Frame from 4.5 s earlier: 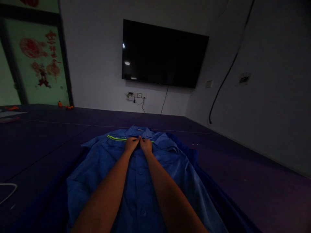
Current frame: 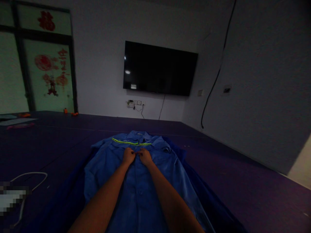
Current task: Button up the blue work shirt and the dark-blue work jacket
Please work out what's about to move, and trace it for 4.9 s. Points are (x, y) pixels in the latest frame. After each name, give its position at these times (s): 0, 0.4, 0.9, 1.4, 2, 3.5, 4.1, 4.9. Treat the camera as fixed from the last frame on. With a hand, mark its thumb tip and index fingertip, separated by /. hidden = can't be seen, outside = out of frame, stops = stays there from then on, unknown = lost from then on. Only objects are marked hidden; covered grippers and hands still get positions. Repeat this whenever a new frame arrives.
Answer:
left hand: (135, 153)/(135, 156) (134, 151)/(136, 154) (136, 151)/(138, 152) (137, 155)/(138, 153) (137, 154)/(140, 154) (139, 160)/(134, 167) (138, 164)/(135, 168) (139, 164)/(136, 169)
right hand: (140, 155)/(135, 154) (138, 153)/(137, 154) (139, 152)/(138, 153) (140, 153)/(138, 152) (141, 153)/(136, 151) (142, 161)/(140, 160) (139, 168)/(138, 167) (141, 167)/(140, 169)

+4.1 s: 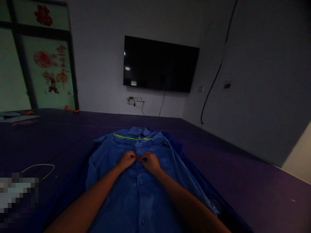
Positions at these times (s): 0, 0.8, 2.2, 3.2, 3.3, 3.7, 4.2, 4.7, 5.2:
left hand: (138, 157)/(135, 162) (140, 158)/(137, 162) (139, 162)/(141, 164) (141, 167)/(135, 173) (142, 172)/(135, 181) (142, 181)/(137, 186) (140, 182)/(140, 185) (144, 184)/(139, 183) (144, 183)/(143, 184)
right hand: (139, 161)/(139, 161) (141, 161)/(141, 162) (143, 161)/(140, 160) (144, 167)/(142, 171) (143, 175)/(142, 180) (142, 183)/(141, 183) (145, 182)/(145, 185) (145, 180)/(143, 184) (148, 178)/(140, 173)

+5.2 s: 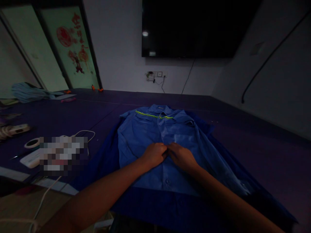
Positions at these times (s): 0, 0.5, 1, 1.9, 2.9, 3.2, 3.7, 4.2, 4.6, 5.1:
left hand: (166, 154)/(165, 155) (164, 152)/(164, 155) (162, 152)/(164, 154) (162, 153)/(164, 153) (168, 187)/(162, 185) (167, 184)/(161, 184) (168, 196)/(161, 188) (168, 192)/(160, 187) (168, 186)/(162, 185) (166, 184)/(161, 183)
right hand: (170, 151)/(163, 146) (170, 151)/(166, 151) (169, 153)/(168, 154) (170, 153)/(171, 156) (168, 184)/(175, 186) (169, 187)/(174, 186) (169, 186)/(172, 188) (168, 185)/(174, 187) (167, 184)/(173, 187) (169, 183)/(174, 185)

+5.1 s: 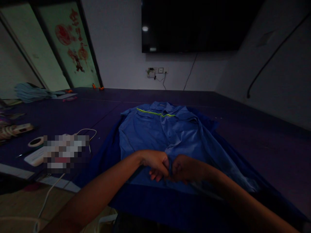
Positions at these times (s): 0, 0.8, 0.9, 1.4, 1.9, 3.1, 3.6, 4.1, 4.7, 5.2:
left hand: (169, 182)/(164, 181) (175, 185)/(164, 180) (173, 184)/(164, 180) (171, 182)/(164, 180) (170, 181)/(165, 181) (171, 186)/(164, 181) (174, 189)/(162, 179) (170, 186)/(162, 181) (170, 185)/(163, 181) (168, 181)/(164, 178)
right hand: (172, 181)/(177, 183) (171, 176)/(175, 182) (170, 176)/(173, 182) (171, 173)/(170, 166) (173, 178)/(163, 157) (172, 182)/(170, 178) (171, 181)/(174, 180) (173, 182)/(169, 177) (171, 180)/(168, 178) (172, 177)/(170, 177)

